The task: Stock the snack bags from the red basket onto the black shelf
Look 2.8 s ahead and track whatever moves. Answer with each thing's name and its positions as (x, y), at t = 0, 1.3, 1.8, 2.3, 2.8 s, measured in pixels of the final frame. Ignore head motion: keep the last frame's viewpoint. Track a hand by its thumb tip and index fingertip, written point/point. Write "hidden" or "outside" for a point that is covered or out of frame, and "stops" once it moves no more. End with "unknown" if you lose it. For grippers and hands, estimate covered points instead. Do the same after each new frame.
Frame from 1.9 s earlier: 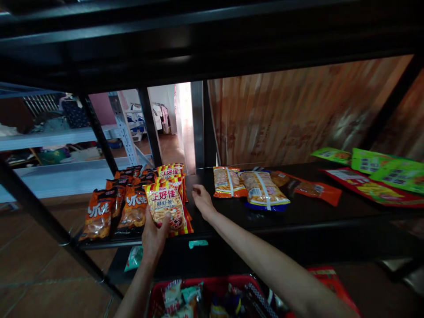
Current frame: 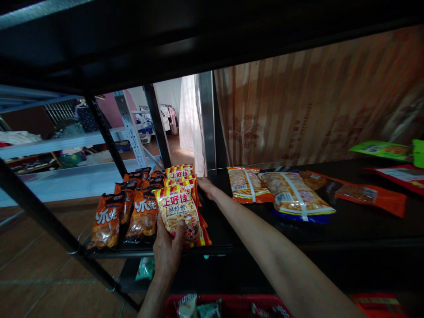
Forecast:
yellow and red Oishi shrimp chips bag: (180, 216) (178, 209) (179, 210) (175, 204) (176, 211)
left hand: (178, 221)/(162, 213) (178, 214)/(158, 201) (180, 218)/(165, 201) (183, 224)/(168, 205) (184, 232)/(169, 212)
right hand: (189, 177)/(189, 181) (207, 181)/(204, 182) (190, 219)/(193, 201) (189, 223)/(188, 214) (209, 253)/(202, 235)

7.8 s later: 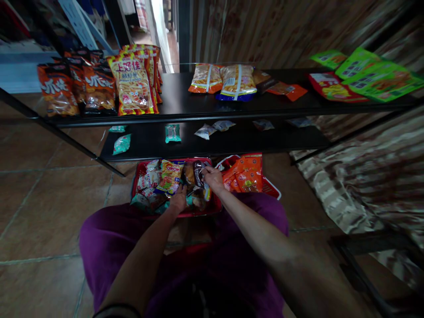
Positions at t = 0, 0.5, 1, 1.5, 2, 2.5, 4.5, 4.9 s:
orange Mimi shrimp stick bag: hidden hidden hidden (182, 188) (181, 197) (180, 201) (185, 199) (188, 197)
dark brown snack packets: (196, 175) (198, 172) (200, 169) (201, 176) (201, 176) hidden (172, 173) (170, 174)
blue and yellow chips bag: (170, 178) (167, 176) (163, 172) (170, 170) stops
left hand: (183, 199)/(186, 188) (184, 192)/(184, 194) (184, 189)/(185, 189) (175, 181)/(176, 182) (169, 192)/(172, 190) (171, 194)/(172, 190) (180, 200)/(180, 199) (180, 197)/(178, 198)

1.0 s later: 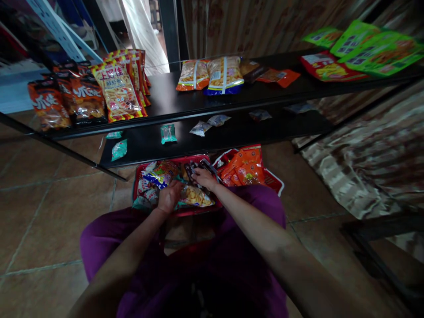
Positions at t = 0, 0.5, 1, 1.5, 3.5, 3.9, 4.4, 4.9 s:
orange Mimi shrimp stick bag: hidden (179, 189) (180, 198) (180, 202) (184, 199) (188, 198) (188, 194) (187, 192)
dark brown snack packets: (197, 169) (199, 175) (199, 175) hidden (169, 175) stops
left hand: (182, 190)/(183, 190) (171, 183)/(173, 184) (168, 194)/(171, 192) (170, 196)/(171, 192) (180, 201)/(180, 200) (180, 198)/(178, 199) (179, 196)/(179, 199) (178, 194)/(178, 199)
right hand: (193, 176)/(190, 174) (200, 187)/(197, 182) unknown

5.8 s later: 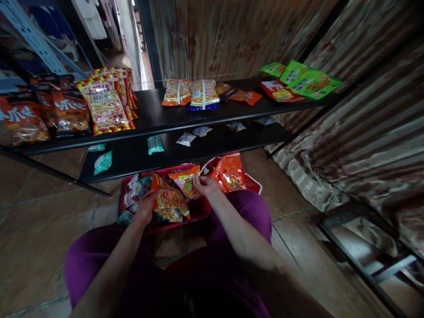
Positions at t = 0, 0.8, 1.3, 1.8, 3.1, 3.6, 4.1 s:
orange Mimi shrimp stick bag: (170, 201) (162, 192) (167, 184) (178, 165) (169, 152) (162, 161) (165, 160)
second orange Mimi shrimp stick bag: (187, 182) (188, 188) (188, 197) hidden hidden hidden hidden
left hand: (161, 193)/(161, 190) (155, 181)/(158, 180) (159, 167)/(164, 166) (170, 175)/(173, 169) (164, 179)/(164, 169) (154, 168)/(156, 168) (158, 160)/(158, 159)
right hand: (200, 174)/(199, 172) (191, 179)/(193, 175) (184, 179)/(178, 172) (194, 161)/(192, 164) (187, 173)/(186, 162) (185, 178)/(185, 166) (176, 187)/(180, 180)

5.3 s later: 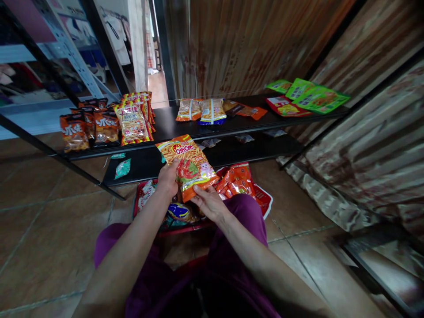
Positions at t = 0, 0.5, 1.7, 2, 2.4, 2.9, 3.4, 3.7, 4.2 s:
orange Mimi shrimp stick bag: (187, 166) (187, 166) (187, 163) (178, 166) (173, 176) (178, 173) (180, 176) (183, 173) (183, 168)
left hand: (179, 158)/(178, 158) (180, 164)/(178, 158) (172, 162)/(168, 158) (176, 163)/(182, 160) (161, 172)/(170, 171) (158, 163)/(166, 160) (162, 158)/(167, 157) (164, 162)/(172, 161) (172, 166)/(176, 163)
right hand: (195, 187)/(197, 178) (201, 185)/(203, 181) (207, 181)/(206, 178) (196, 194)/(190, 183) (204, 188)/(206, 178) (202, 187)/(203, 182) (205, 189)/(206, 184) (206, 188)/(207, 183) (198, 194)/(200, 186)

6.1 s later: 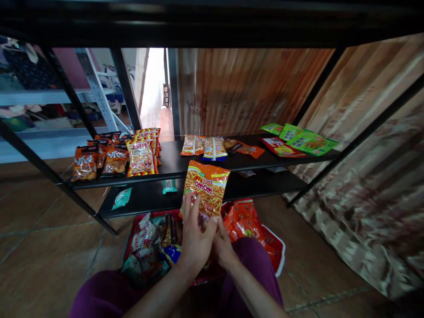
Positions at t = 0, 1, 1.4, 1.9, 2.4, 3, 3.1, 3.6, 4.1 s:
orange Mimi shrimp stick bag: (204, 192) (196, 203) (195, 214) (191, 190) (182, 183) (183, 188) (183, 189) (191, 184) (185, 153)
orange snack bag with white seam: (193, 145) (193, 145) (193, 145) (193, 145) (193, 145) (193, 142) (194, 143) (204, 143) (208, 137)
blue and yellow snack bag with white seam: (215, 148) (215, 148) (215, 148) (215, 148) (215, 148) (215, 148) (217, 147) (230, 145) (229, 140)
small brown snack packet: (232, 145) (232, 145) (232, 145) (232, 145) (232, 145) (232, 145) (232, 145) (239, 140) (235, 132)
flat orange snack packet: (251, 150) (251, 150) (251, 150) (251, 150) (251, 150) (251, 150) (251, 150) (255, 147) (249, 139)
left hand: (211, 216)/(199, 197) (185, 230)/(182, 221) (188, 238)/(188, 227) (185, 208)/(182, 197) (181, 196)/(177, 189) (176, 197)/(176, 192) (176, 198)/(177, 192) (185, 192)/(184, 188) (184, 165)/(181, 159)

